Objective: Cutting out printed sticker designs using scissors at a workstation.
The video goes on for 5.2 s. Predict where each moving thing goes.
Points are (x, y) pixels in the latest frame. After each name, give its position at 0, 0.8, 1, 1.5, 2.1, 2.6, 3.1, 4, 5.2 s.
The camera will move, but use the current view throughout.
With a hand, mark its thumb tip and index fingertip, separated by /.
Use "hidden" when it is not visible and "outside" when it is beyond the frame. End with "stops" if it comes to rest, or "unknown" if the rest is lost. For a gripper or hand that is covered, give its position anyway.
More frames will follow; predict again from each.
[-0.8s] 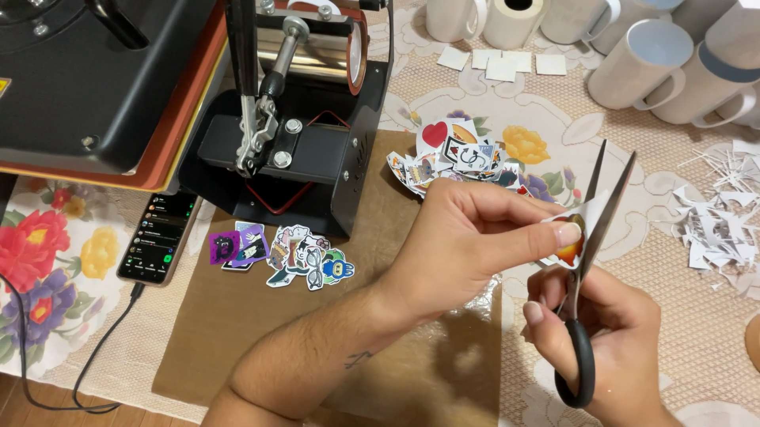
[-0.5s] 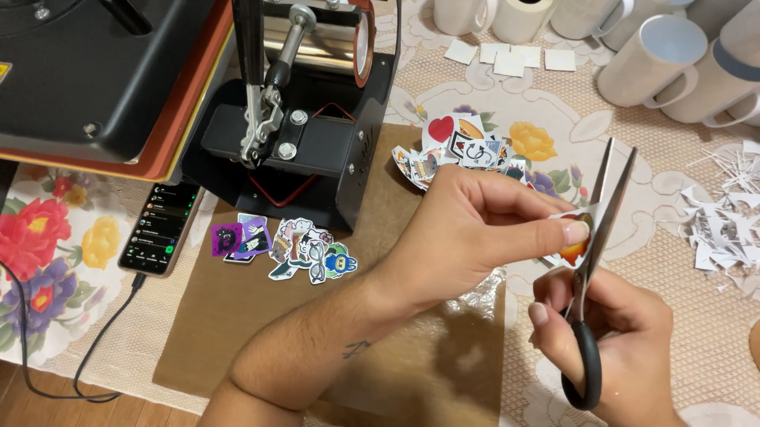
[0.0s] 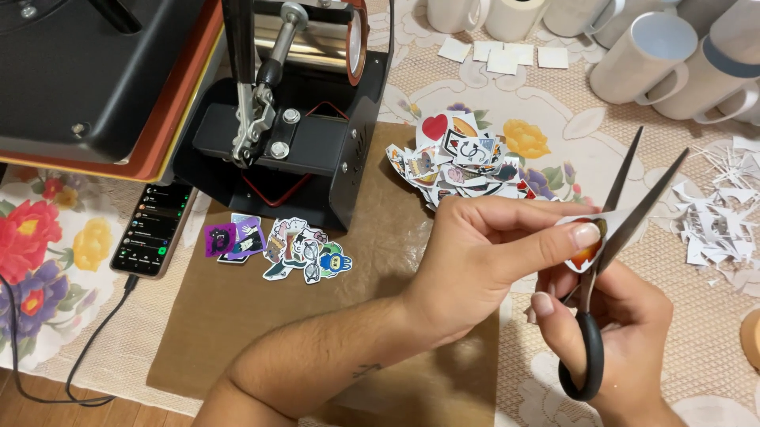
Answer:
black-handled scissors: (588, 280) (585, 275) (586, 278) (616, 276) (616, 273) (611, 277) (613, 276) (603, 278) (595, 279)
orange and red cartoon sticker: (585, 241) (576, 240) (573, 239) (591, 228) (586, 225) (582, 217) (588, 229) (597, 242) (583, 226)
left hand: (586, 236)/(594, 230) (584, 237)/(581, 234) (577, 237)/(581, 225) (601, 249)/(582, 277) (589, 240)/(565, 290) (587, 235)/(599, 234) (593, 239)/(565, 283) (593, 250)/(583, 264) (578, 231)/(581, 212)
right hand: (535, 297)/(555, 305) (537, 297)/(558, 316) (536, 302)/(555, 317) (564, 290)/(579, 302) (564, 285)/(571, 304) (560, 288)/(558, 305) (558, 289)/(570, 300) (547, 293)/(569, 289) (540, 300)/(558, 311)

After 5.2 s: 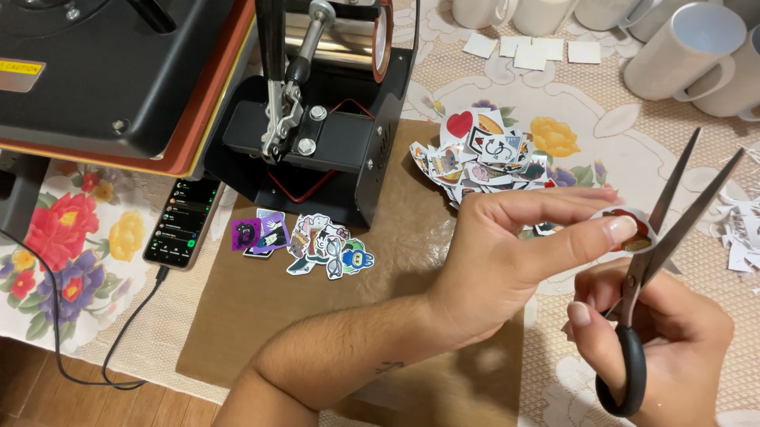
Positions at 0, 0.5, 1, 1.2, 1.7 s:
orange and red cartoon sticker: (627, 230) (615, 223) (621, 215) (616, 218) (615, 225)
left hand: (621, 234)/(625, 215) (612, 223)/(611, 204) (627, 240)/(624, 220) (628, 238)/(626, 260) (630, 239)/(597, 281)

